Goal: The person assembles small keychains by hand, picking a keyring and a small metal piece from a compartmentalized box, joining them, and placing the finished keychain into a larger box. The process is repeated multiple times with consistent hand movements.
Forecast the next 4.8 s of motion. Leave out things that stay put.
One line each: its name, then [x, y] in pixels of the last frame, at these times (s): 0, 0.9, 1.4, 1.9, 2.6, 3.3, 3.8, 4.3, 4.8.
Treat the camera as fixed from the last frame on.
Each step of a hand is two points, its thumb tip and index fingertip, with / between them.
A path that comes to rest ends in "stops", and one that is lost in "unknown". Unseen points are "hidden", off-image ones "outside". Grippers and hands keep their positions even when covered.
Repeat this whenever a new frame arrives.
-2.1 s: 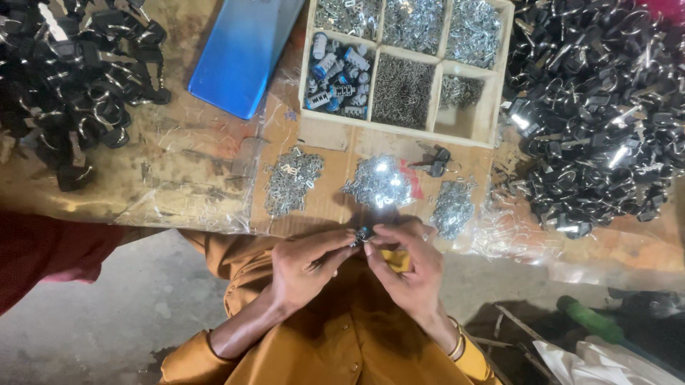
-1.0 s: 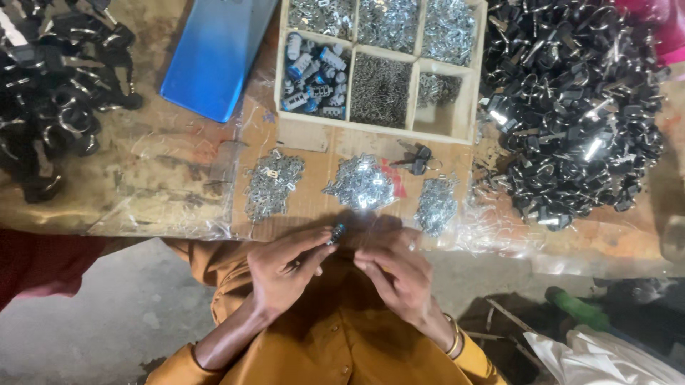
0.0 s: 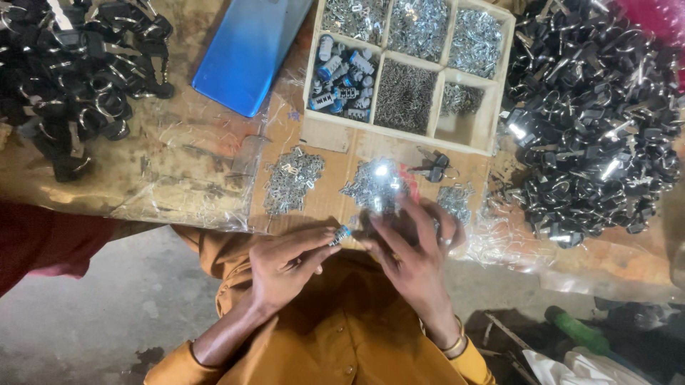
small silver lock cylinder with blue end: [340, 236] [346, 235] [350, 239] [349, 234] [353, 238] [349, 255] [360, 257] [353, 251] hidden
black-headed keys on a ring: [437, 168] [437, 168] [437, 168] [437, 168] [437, 168] [456, 204] [392, 255] [396, 249] hidden
left hand: [333, 250]/[330, 237] [337, 248]/[335, 233] [338, 251]/[336, 240] [342, 248]/[339, 234] [339, 248]/[343, 242] [345, 261]/[344, 245] [355, 261]/[355, 248] [354, 256]/[354, 244] [357, 265]/[352, 252]
right hand: [366, 248]/[376, 224] [360, 249]/[360, 236] [378, 239]/[377, 228] [377, 252]/[389, 239] [356, 255]/[366, 243] [448, 201]/[459, 194] [376, 257]/[375, 245] [377, 259]/[379, 247] [481, 236]/[456, 228]

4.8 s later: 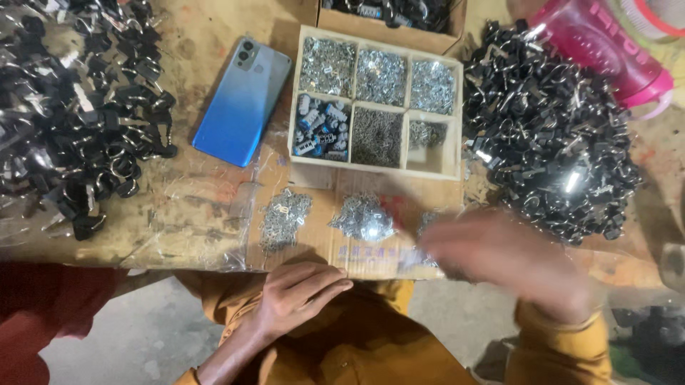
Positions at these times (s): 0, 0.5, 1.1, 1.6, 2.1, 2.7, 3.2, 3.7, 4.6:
small silver lock cylinder with blue end: hidden hidden hidden hidden [349, 113] [373, 109] [368, 97] [365, 101] [363, 100]
left hand: [347, 287]/[340, 275] [337, 281]/[333, 270] [330, 217]/[329, 208] [327, 117]/[338, 102] [351, 124]/[354, 103] [365, 122]/[368, 100] [359, 110]/[364, 89] [361, 112]/[359, 96] [362, 107]/[359, 93]
right hand: [453, 249]/[429, 243] [476, 119]/[464, 111] [501, 175]/[499, 163] [430, 195]/[436, 182] [417, 156]/[416, 149] [390, 122]/[395, 110] [386, 94]/[388, 90] [377, 100]/[367, 94] [374, 105]/[366, 94]

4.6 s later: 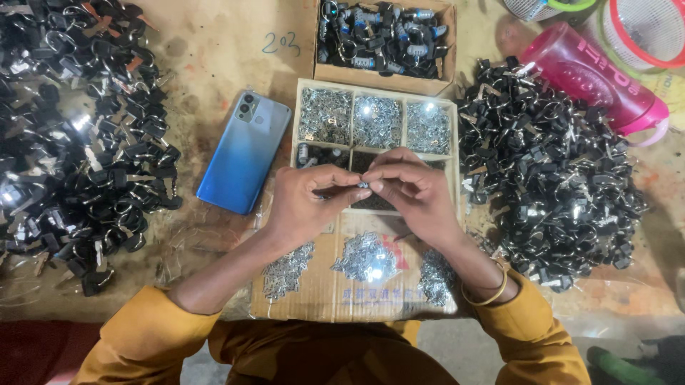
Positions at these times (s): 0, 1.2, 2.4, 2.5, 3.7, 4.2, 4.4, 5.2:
right hand: [374, 187]/[366, 177] [388, 174]/[390, 163] [390, 175]/[390, 166] [391, 174]/[392, 166] [381, 189]/[374, 179] [382, 191]/[374, 180] [383, 192]/[377, 180] [388, 186]/[383, 177]

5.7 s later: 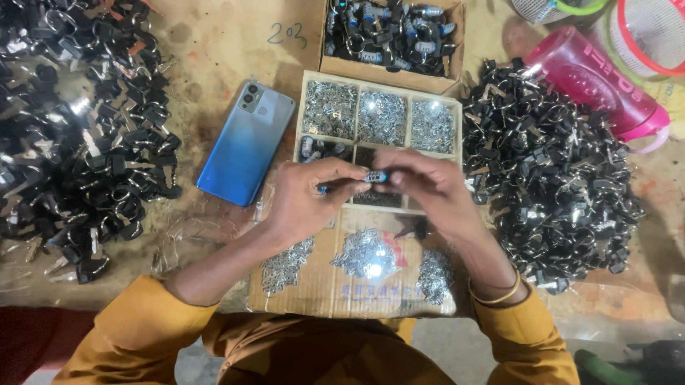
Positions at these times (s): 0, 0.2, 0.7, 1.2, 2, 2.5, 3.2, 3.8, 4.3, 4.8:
small silver lock cylinder with blue end: [375, 176] [373, 177] [371, 195] [321, 314] [332, 341] [351, 339] [351, 339] [350, 334] [352, 336] [364, 349]
left hand: [361, 187]/[362, 172] [361, 187]/[361, 173] [359, 206]/[359, 191] [312, 323]/[311, 309] [329, 350]/[325, 332] [347, 347]/[346, 332] [345, 349]/[344, 337] [344, 346]/[341, 330] [346, 350]/[342, 335] [356, 359]/[354, 349]
right hand: [394, 179]/[380, 164] [416, 176]/[395, 161] [426, 260]/[428, 246] [361, 334]/[376, 306] [370, 350]/[380, 333] [374, 347]/[376, 339] [410, 308]/[417, 290] [393, 352]/[397, 339] [370, 353]/[369, 340] [378, 356]/[380, 343]

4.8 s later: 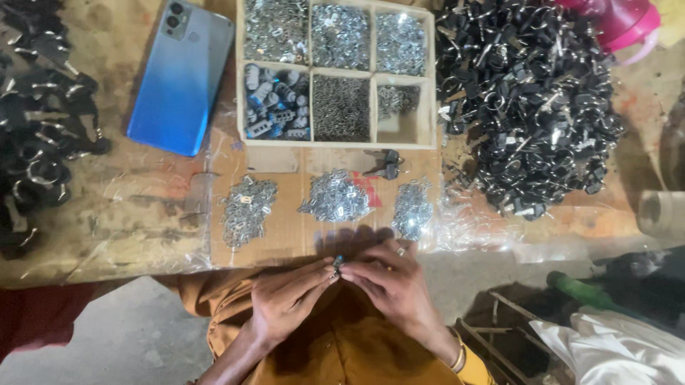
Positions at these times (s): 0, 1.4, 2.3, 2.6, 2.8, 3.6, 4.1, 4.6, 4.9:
small silver lock cylinder with blue end: [336, 266] [324, 257] [325, 253] [303, 259] [293, 260] [296, 259] [316, 261] [323, 261] [331, 268]
left hand: [328, 276]/[325, 266] [318, 270]/[313, 257] [315, 271]/[312, 259] [298, 271]/[294, 261] [289, 274]/[283, 262] [293, 272]/[287, 260] [311, 275]/[305, 261] [312, 276]/[311, 265] [321, 281]/[319, 274]
right hand: [352, 272]/[353, 260] [364, 266]/[364, 262] [334, 265]/[341, 246] [329, 257]/[327, 239] [325, 263]/[326, 234] [322, 284]/[328, 244] [345, 268]/[348, 262] [332, 276]/[346, 262] [342, 278]/[342, 267]

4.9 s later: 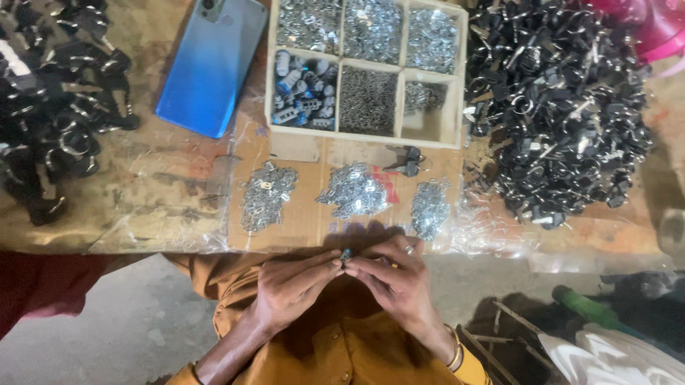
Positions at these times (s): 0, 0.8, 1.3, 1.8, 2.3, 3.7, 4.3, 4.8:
black-headed keys on a ring: [410, 161] [410, 161] [410, 161] [410, 161] [410, 161] [446, 240] [374, 264] [378, 264]
small silver lock cylinder with blue end: [345, 258] [338, 251] [341, 255] [341, 254] [341, 252] [342, 267] stops
right hand: [354, 269]/[355, 258] [354, 269]/[359, 262] [361, 261]/[362, 255] [388, 265]/[409, 241] [370, 271]/[372, 264] [437, 233]/[446, 222] [357, 273]/[358, 257] [362, 273]/[362, 263]

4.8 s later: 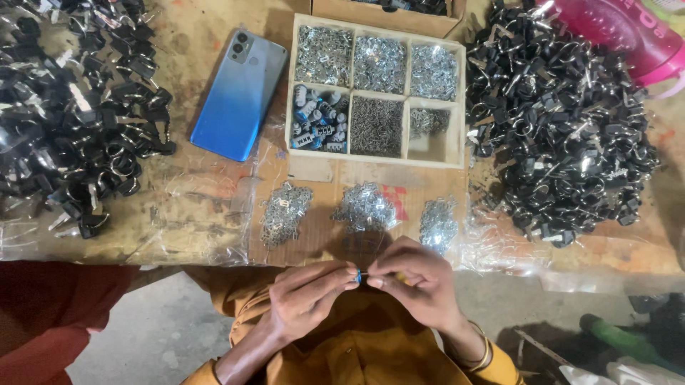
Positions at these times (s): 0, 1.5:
small silver lock cylinder with blue end: [354, 278] [341, 283]
left hand: [348, 282]/[348, 273] [333, 279]/[297, 280]
right hand: [374, 282]/[374, 272] [388, 278]/[388, 268]

